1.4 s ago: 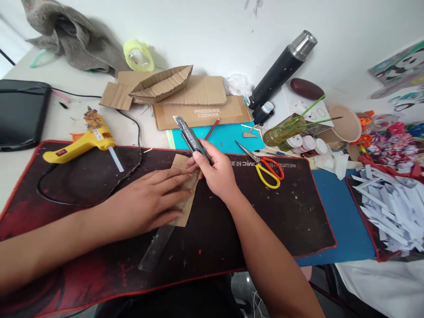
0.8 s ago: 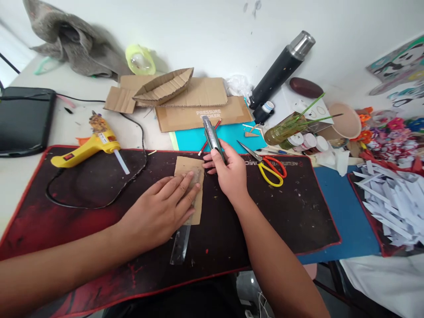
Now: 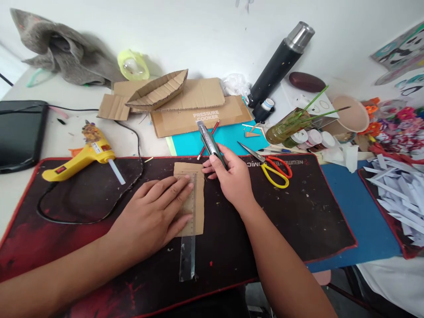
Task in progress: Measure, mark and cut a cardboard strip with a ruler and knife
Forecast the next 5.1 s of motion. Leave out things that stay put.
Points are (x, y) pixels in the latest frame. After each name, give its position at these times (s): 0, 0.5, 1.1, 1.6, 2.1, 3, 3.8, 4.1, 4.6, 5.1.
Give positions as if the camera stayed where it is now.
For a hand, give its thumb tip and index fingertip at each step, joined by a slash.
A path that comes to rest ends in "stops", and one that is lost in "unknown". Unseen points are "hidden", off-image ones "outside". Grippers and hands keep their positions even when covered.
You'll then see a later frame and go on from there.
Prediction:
clear plastic ruler: (189, 227) (186, 225) (184, 223) (185, 223) (187, 225) (188, 222) (188, 222) (188, 222) (188, 223) (188, 217)

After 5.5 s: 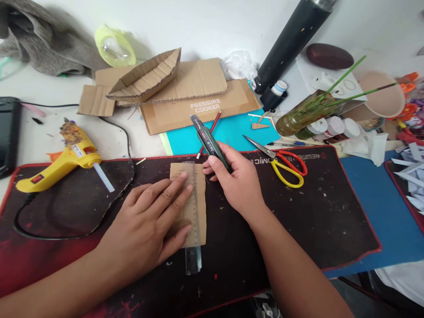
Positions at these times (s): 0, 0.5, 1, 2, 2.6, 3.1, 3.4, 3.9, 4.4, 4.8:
black and green utility knife: (211, 143) (210, 143) (210, 142) (210, 142) (210, 142) (216, 154) (216, 150) (222, 171) (227, 193) (222, 201)
left hand: (187, 219)/(193, 187) (185, 216)/(195, 188) (189, 217)/(196, 186) (185, 216)/(195, 186) (185, 216)/(196, 187) (188, 215)/(196, 188) (191, 216)/(196, 187) (191, 216)/(197, 188) (191, 214)/(196, 188) (195, 211)/(197, 186)
right hand: (209, 156)/(205, 144) (209, 157)/(205, 144) (208, 155)/(204, 144) (208, 156)/(204, 143) (208, 155)/(205, 143) (214, 165)/(211, 151) (213, 161)/(210, 150) (222, 186)/(216, 170) (229, 206)/(224, 184) (227, 217)/(220, 187)

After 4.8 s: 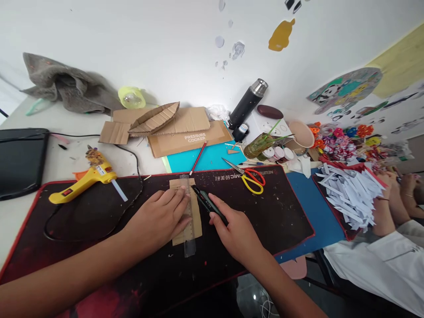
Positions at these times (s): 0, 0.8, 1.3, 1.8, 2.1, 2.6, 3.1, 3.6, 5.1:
black and green utility knife: (209, 204) (208, 204) (208, 202) (204, 199) (200, 196) (197, 193) (196, 193) (195, 194) (211, 187)
clear plastic ruler: (187, 216) (187, 215) (187, 215) (187, 215) (187, 215) (188, 214) (187, 214) (188, 213) (182, 225)
left hand: (190, 213)/(190, 195) (190, 214)/(190, 195) (189, 214)/(190, 195) (190, 213)/(190, 195) (188, 214)/(191, 196) (187, 213)/(190, 195) (188, 214)/(189, 194) (188, 213)/(191, 195) (179, 239)/(191, 205)
right hand: (213, 213)/(207, 194) (211, 213)/(206, 195) (212, 213)/(206, 194) (211, 214)/(205, 194) (211, 216)/(203, 191) (213, 218)/(201, 187) (209, 221)/(202, 189) (210, 225)/(202, 190) (212, 198)/(208, 183)

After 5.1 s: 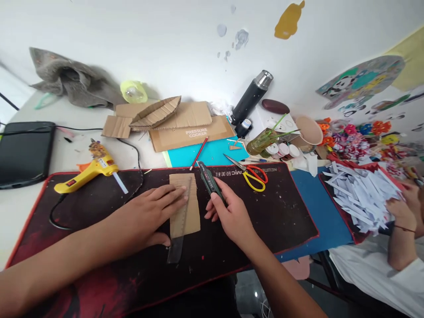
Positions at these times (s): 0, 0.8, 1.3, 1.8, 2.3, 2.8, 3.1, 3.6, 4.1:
black and green utility knife: (211, 182) (218, 170) (218, 167) (218, 163) (205, 169) (215, 164) (223, 161) stops
clear plastic ruler: (180, 219) (209, 207) (209, 207) (210, 207) (211, 211) (210, 205) (212, 208) (207, 203) (203, 201)
small rectangular cardboard piece: (185, 204) (198, 200) (203, 200) (204, 199) (206, 204) stops
left hand: (177, 232)/(190, 199) (199, 216)/(199, 199) (189, 208)/(197, 200) (191, 209)/(199, 200) (186, 222)/(199, 208) (185, 222)/(196, 204) (189, 226)/(200, 206) (193, 226)/(201, 207) (195, 223)/(200, 205)
right hand: (211, 193)/(208, 178) (219, 180)/(217, 165) (218, 176)/(216, 163) (219, 173)/(217, 159) (207, 176)/(201, 165) (216, 171)/(210, 163) (223, 166)/(218, 161) stops

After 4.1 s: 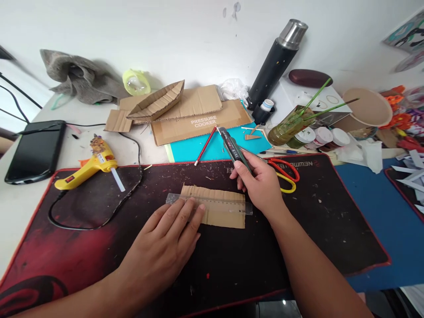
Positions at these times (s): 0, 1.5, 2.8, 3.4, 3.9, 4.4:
black and green utility knife: (235, 153) (233, 154) (230, 158) stops
clear plastic ruler: (209, 204) (184, 199) stops
right hand: (234, 160)/(229, 154) (232, 162)/(228, 155) (229, 166)/(225, 158) stops

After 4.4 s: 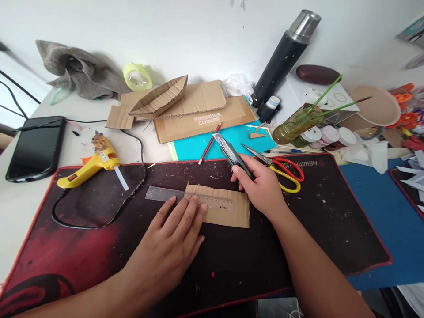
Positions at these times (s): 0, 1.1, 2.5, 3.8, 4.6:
black and green utility knife: (233, 157) (220, 196) (212, 198) (216, 196) (219, 197)
right hand: (233, 166)/(229, 156) (237, 211)/(223, 191) (247, 217)/(216, 190) (259, 212)/(223, 190) (255, 213)/(225, 191)

